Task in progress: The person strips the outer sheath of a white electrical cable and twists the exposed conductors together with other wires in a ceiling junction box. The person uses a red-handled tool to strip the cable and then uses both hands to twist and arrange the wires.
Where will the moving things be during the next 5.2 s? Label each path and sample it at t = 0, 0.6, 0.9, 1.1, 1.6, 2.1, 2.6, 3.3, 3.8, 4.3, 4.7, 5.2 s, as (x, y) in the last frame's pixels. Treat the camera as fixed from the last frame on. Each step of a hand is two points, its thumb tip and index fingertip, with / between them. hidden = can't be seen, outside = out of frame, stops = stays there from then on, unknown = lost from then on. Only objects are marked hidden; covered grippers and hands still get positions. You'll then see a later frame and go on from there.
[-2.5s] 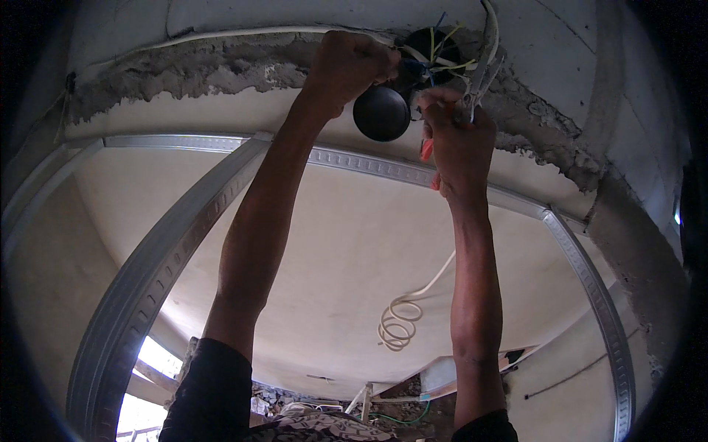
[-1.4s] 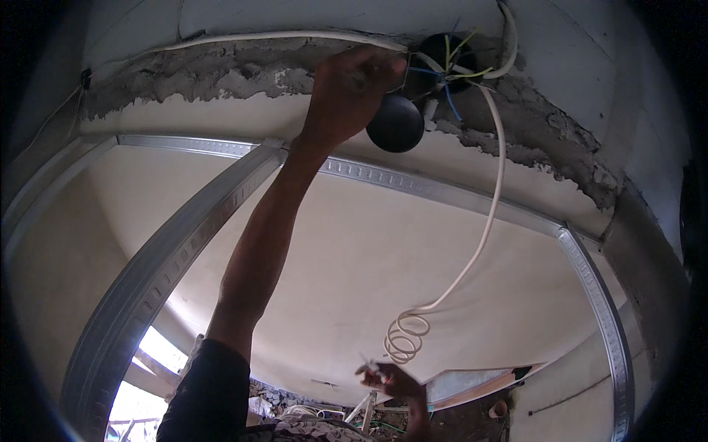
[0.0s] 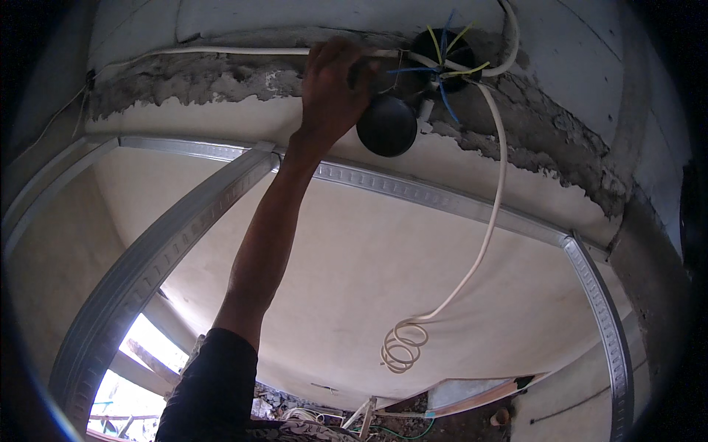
red-handled scissors: hidden hidden hidden hidden (405, 374) (502, 260) (496, 158) (498, 110) (526, 109) (508, 82) (516, 88) (510, 53)
white cable with coiled end: (490, 232) (490, 232) (490, 232) (490, 232) (490, 232) (490, 232) (490, 232) (490, 232) (490, 232) (490, 232) (483, 254) (483, 260)
left hand: (372, 67)/(367, 53) (372, 66)/(373, 49) (368, 64)/(365, 41) (376, 72)/(365, 46) (415, 98)/(408, 84) (411, 99)/(401, 77) (402, 94)/(400, 76) (450, 55)/(428, 43) (436, 48)/(425, 46) (437, 49)/(422, 49) (426, 41)/(425, 51) (434, 48)/(433, 52)
right hand: (364, 410)/(365, 408) (364, 413)/(366, 412) (366, 416)/(367, 414) (366, 417)/(368, 416) (382, 376)/(384, 369) (476, 240)/(470, 227) (468, 124)/(461, 134) (473, 91)/(471, 82) (502, 93)/(491, 95) (471, 68)/(477, 83) (483, 72)/(491, 88) (478, 36)/(498, 48)

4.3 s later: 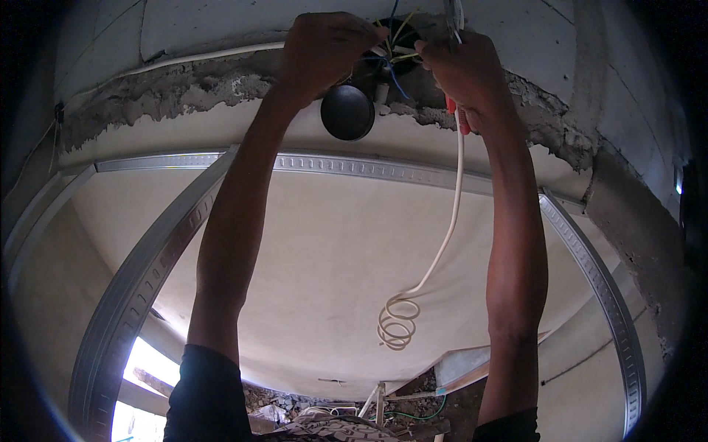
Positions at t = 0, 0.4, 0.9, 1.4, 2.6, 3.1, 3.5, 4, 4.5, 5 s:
red-handled scissors: (458, 57) (467, 62) (457, 31) (442, 26) (413, 15) (457, 27) (498, 38) (467, 86) (448, 80) (444, 76)
bunch of blue, yellow and black wires: (392, 55) (394, 58) (394, 55) (407, 55) (392, 53) (395, 55) stops
left hand: (387, 37)/(375, 38) (377, 31)/(377, 40) (384, 36)/(385, 40) (394, 51)/(402, 39) (384, 49)/(386, 30) (393, 46)/(391, 42) (409, 46)/(400, 49) (406, 49)/(404, 56) stops
right hand: (422, 50)/(429, 62) (434, 51)/(443, 65) (424, 20)/(445, 28) (421, 19)/(427, 19) (386, 21)/(416, 11) (428, 25)/(456, 26) (431, 38)/(451, 25) (458, 92)/(475, 84) (433, 90)/(452, 87) (421, 84)/(443, 84)

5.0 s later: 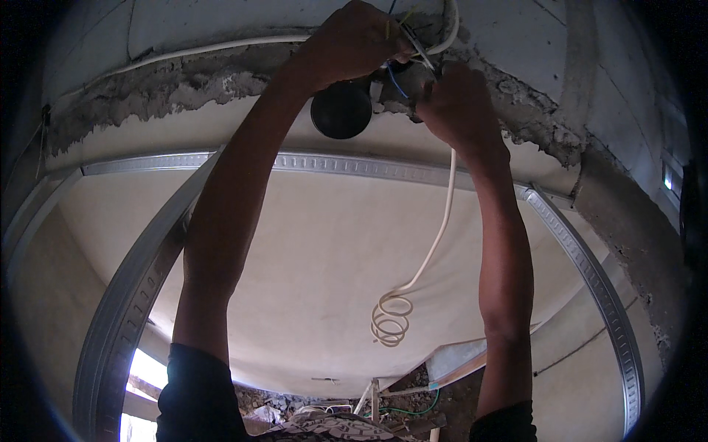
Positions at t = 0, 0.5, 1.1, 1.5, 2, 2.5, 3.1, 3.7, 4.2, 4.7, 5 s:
red-handled scissors: (438, 75) (436, 71) (435, 71) (436, 85) (438, 90) (435, 89) (433, 89) (456, 72) (429, 31) (439, 45) (445, 57)
left hand: (406, 50)/(403, 55) (407, 56)/(402, 52) (420, 64)/(410, 61) (435, 66)/(414, 61) (430, 63)/(399, 67) (427, 65)/(390, 66) (426, 65)/(389, 67) (416, 58)/(404, 50) (385, 47)/(383, 43) (366, 35)/(370, 40) (366, 43)/(365, 44)
right hand: (416, 84)/(437, 84) (424, 79)/(439, 77) (418, 80)/(432, 78) (398, 82)/(420, 87) (405, 81)/(416, 101) (403, 82)/(414, 104) (401, 79)/(411, 102) (432, 62)/(435, 84) (401, 38)/(423, 43) (416, 40)/(430, 43) (414, 57)/(432, 48)

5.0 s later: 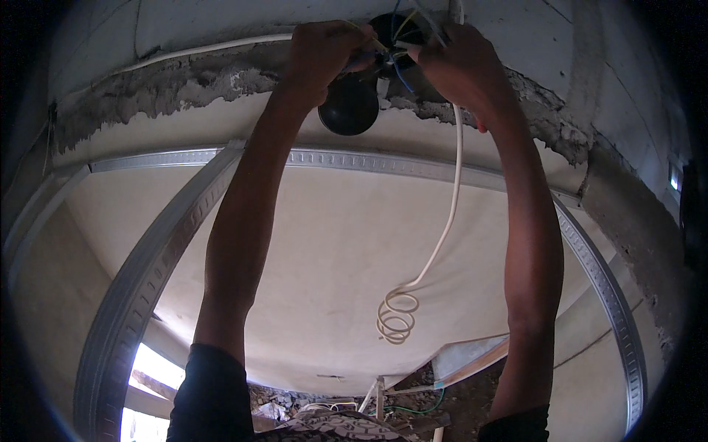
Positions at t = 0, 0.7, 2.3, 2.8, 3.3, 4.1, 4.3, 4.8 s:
red-handled scissors: (450, 53) (514, 109) hidden hidden (516, 119) (507, 128) stops
left hand: (371, 40)/(370, 41) (372, 69)/(343, 46) (266, 375)/(261, 343) (278, 361)/(283, 337) (351, 349)/(358, 328) (372, 124)/(364, 100) (386, 58)/(395, 43) (384, 52)/(386, 47)
right hand: (419, 54)/(437, 44) (508, 102)/(520, 89) unknown

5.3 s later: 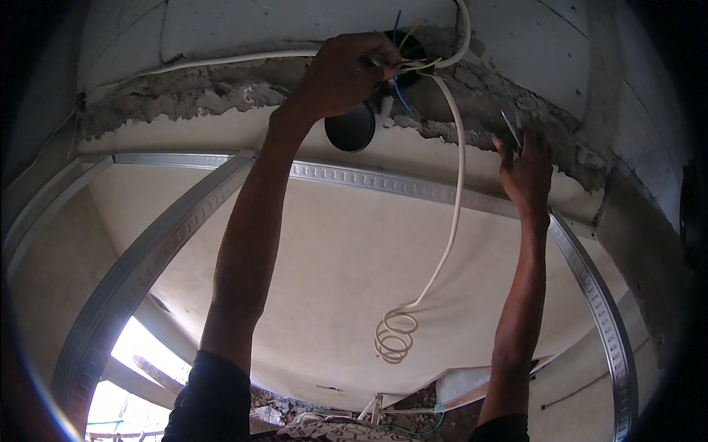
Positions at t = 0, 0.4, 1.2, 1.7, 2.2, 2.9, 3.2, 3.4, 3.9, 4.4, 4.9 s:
red-handled scissors: (520, 149) (529, 139) (467, 68) (489, 70) (470, 75) (476, 77) (463, 75) (455, 69) (461, 67) (460, 64) (467, 64)
left hand: (395, 72)/(395, 64) (368, 50)/(379, 33) (369, 78)/(364, 77) (364, 66)/(362, 64) (411, 51)/(407, 51) (386, 68)/(399, 60) (396, 65)/(403, 61) (395, 60)/(400, 59) (391, 66)/(391, 61) (386, 76)/(384, 68) (389, 86)/(397, 75)
right hand: (500, 139)/(522, 140) (507, 132)/(522, 134) (430, 58)/(443, 65) (458, 58)/(453, 60) (444, 72)/(448, 79) (444, 69)/(450, 73) (430, 68)/(443, 73) (416, 71)/(449, 61) (407, 77)/(461, 60) (410, 71)/(461, 57) (411, 67)/(453, 55)

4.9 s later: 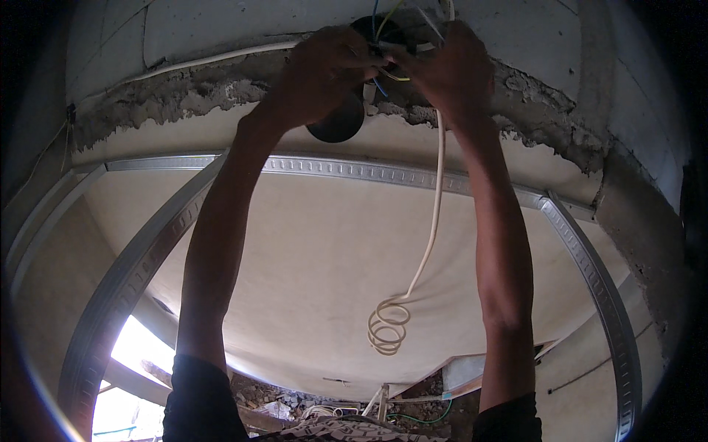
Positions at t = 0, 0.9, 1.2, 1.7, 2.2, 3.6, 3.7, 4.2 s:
red-handled scissors: (449, 46) (438, 93) (429, 102) (446, 69) (443, 64) (492, 107) (490, 108) (483, 95)
white cable with coiled end: (435, 221) (435, 221) (435, 221) (433, 227) (427, 228) (523, 218) (509, 215) (477, 198)
bunch of blue, yellow and black wires: (381, 63) (383, 60) (380, 59) (383, 60) (389, 60) (387, 65) (392, 68) (397, 70)
left hand: (368, 73)/(377, 62) (369, 43)/(370, 38) (378, 40)/(371, 42) (390, 45)/(387, 41) (396, 56)/(402, 50) (390, 48)/(382, 48) (393, 47)/(379, 50) (399, 50)/(396, 49)
right hand: (391, 53)/(435, 38) (423, 91)/(434, 93) (420, 96)/(431, 100) (423, 61)/(431, 68) (411, 52)/(420, 62) (463, 85)/(466, 100) (462, 84)/(470, 102) (455, 77)/(456, 88)

